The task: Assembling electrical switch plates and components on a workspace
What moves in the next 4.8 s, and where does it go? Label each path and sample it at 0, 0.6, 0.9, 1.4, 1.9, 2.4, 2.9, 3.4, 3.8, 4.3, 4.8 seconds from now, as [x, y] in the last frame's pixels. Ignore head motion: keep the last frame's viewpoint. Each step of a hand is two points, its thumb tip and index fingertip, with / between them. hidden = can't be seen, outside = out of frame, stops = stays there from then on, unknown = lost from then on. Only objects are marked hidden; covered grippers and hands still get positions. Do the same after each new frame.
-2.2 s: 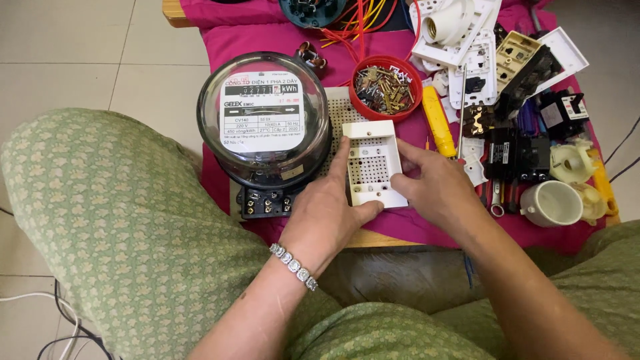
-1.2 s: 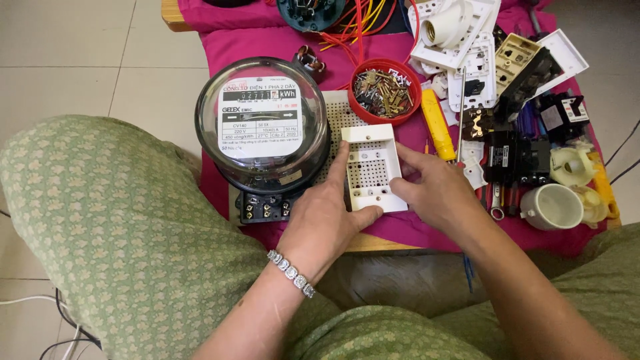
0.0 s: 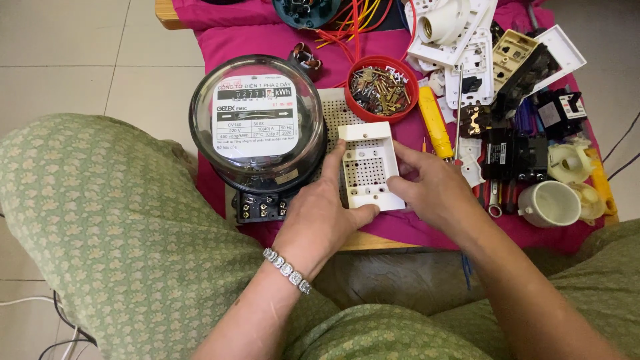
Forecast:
white plastic switch box: [370, 166] [394, 150] [462, 105] [378, 119] [412, 48] outside [407, 11] [396, 11] stops
black rectangular socket block: [524, 81] [524, 81] [524, 81] [524, 81] [524, 81] [524, 81] [524, 81] [524, 81] [524, 81] [532, 66] [533, 66]
left hand: [374, 213]/[340, 146] [387, 177]/[343, 141] [414, 198]/[397, 168] [380, 147]/[364, 135] [378, 144]/[353, 128] [381, 160]/[370, 141] [382, 164]/[376, 145] [387, 170]/[385, 147] [394, 179]/[402, 158] [390, 177]/[397, 159] [390, 176]/[396, 158]
right hand: [385, 186]/[388, 149] [421, 165]/[419, 130] [454, 132]/[446, 117] [416, 127]/[417, 117] [428, 75]/[435, 71] [368, 38]/[399, 11] [369, 50]/[395, 26] [438, 150]/[435, 145] [445, 141]/[450, 140] [502, 75]/[534, 102] [512, 82]/[520, 108]

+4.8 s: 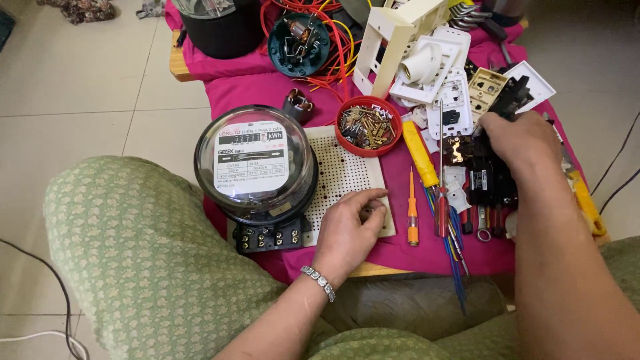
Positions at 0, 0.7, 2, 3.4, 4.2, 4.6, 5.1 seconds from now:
black rectangular socket block: [507, 104] [518, 92] [363, 218] [350, 218] stops
left hand: [380, 215]/[385, 196] [378, 218]/[384, 202] [361, 289]/[363, 288] [345, 265]/[305, 226] stops
right hand: [489, 120]/[500, 142] [535, 112]/[517, 114] [398, 249]/[386, 199] [378, 241]/[380, 194] [381, 239]/[382, 191] stops

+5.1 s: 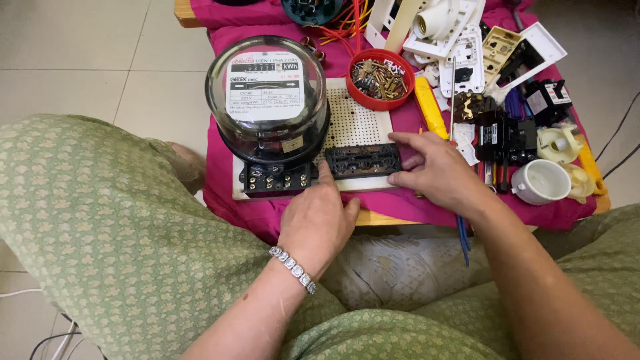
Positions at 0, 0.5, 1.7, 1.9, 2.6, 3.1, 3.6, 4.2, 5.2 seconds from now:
black rectangular socket block: [363, 161] [369, 154] [518, 54] [512, 50] [512, 55] stops
small copper-wound motor stator: [312, 51] [312, 51] [312, 51] [312, 51] [312, 51] [312, 51] [312, 51] [322, 47] [462, 59]
left hand: [355, 205]/[317, 168] [361, 187]/[328, 153] [372, 175]/[373, 148] [373, 175]/[373, 150] [378, 183]/[376, 158] [373, 171]/[383, 154] [247, 126]/[218, 120] [173, 95]/[210, 85] [201, 103]/[216, 91]
right hand: [391, 187]/[393, 137] [386, 183]/[389, 131] [513, 51]/[532, 71] [506, 64]/[513, 68] [390, 89]/[397, 97] [392, 109]/[408, 100] [353, 139]/[354, 133] [329, 64]/[330, 49] [460, 81]/[475, 63]

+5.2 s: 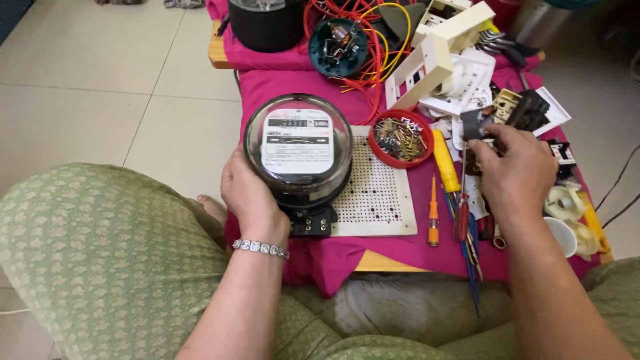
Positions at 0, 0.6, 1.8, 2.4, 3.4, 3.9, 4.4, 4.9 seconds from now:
red bowl of screws: [400, 138] [400, 138] [420, 148] [504, 135] [481, 129] [375, 160] [374, 156] [370, 156]
small copper-wound motor stator: [477, 124] [452, 134] hidden [443, 138] stops
white perforated board: [358, 186] [358, 186] [358, 186] [358, 186] [358, 186] [358, 186] [346, 197] [343, 196]
left hand: [237, 152]/[250, 140] [237, 156]/[248, 145] [236, 154]/[239, 148] [236, 158]/[247, 148] [238, 155]/[257, 146] [227, 154]/[228, 148] [225, 139]/[250, 146] [228, 137]/[246, 143]
right hand: [475, 144]/[489, 129] [457, 150]/[466, 132] [424, 182]/[423, 176] [499, 164]/[501, 158] [476, 163]/[482, 160] [383, 189]/[376, 181] [393, 164]/[402, 185] [377, 167]/[396, 176]

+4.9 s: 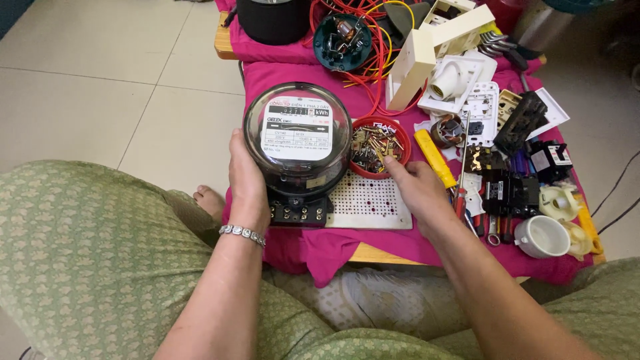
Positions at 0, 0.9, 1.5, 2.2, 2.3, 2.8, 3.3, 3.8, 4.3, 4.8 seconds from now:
red bowl of screws: [378, 147] [386, 160] [353, 156] [327, 160] [326, 159] [320, 157] [314, 153] stops
glass-domed electricity meter: [297, 139] [300, 122] [298, 81] [299, 78] [302, 77] [292, 75] [288, 69] [292, 73] stops
white perforated board: [350, 185] [342, 183] [302, 141] [278, 130] [280, 130] [273, 130] [271, 127] [284, 135] [280, 130] [279, 131]
teal round motor housing: [342, 42] [342, 42] [342, 42] [342, 42] [342, 42] [342, 42] [342, 42] [342, 42] [342, 42] [367, 45]
left hand: [240, 120]/[255, 129] [255, 84]/[264, 101] [246, 22]/[270, 44] [260, 15]/[276, 41] [263, 16]/[276, 44] [223, 14]/[251, 32] [222, 73]/[238, 94] [230, 82]/[237, 94] stops
right hand: [384, 158]/[402, 169] [389, 174]/[402, 184] [343, 166]/[336, 184] [299, 167]/[295, 178] [298, 168]/[295, 175] [300, 161]/[298, 172] [303, 158]/[303, 173] [298, 173]/[312, 201] [364, 95]/[364, 100] [377, 72]/[385, 79]

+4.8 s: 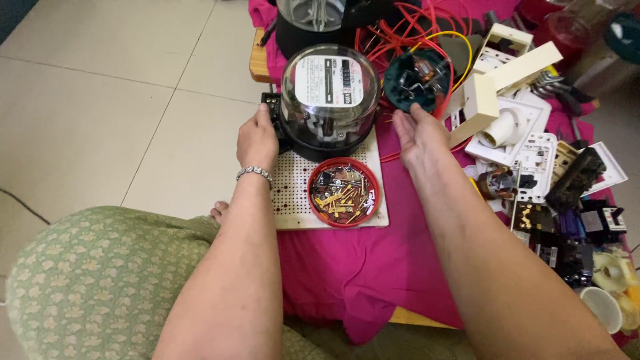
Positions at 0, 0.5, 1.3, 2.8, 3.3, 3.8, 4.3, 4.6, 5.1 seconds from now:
red bowl of screws: [343, 192] [343, 192] [343, 192] [343, 192] [380, 176] [436, 215] [436, 226] [442, 230] [441, 228]
glass-domed electricity meter: [328, 101] [326, 100] [336, 95] [338, 106] [348, 107] stops
white perforated board: [314, 169] [313, 167] [315, 165] [318, 174] [328, 160] [334, 168] [350, 198] stops
left hand: [264, 106]/[266, 112] [264, 105]/[267, 110] [268, 92]/[275, 106] [272, 135]/[260, 142] [297, 168]/[265, 154] [299, 188]/[265, 166] [416, 257]/[405, 253] [422, 271]/[399, 226] [430, 267]/[406, 226]
right hand: [417, 104]/[423, 110] [406, 116]/[409, 124] [364, 150]/[377, 150] [392, 179]/[394, 176] [420, 190]/[416, 173] [478, 230]/[473, 212] [479, 237]/[481, 226] [480, 288]/[473, 268] [467, 291]/[461, 268]

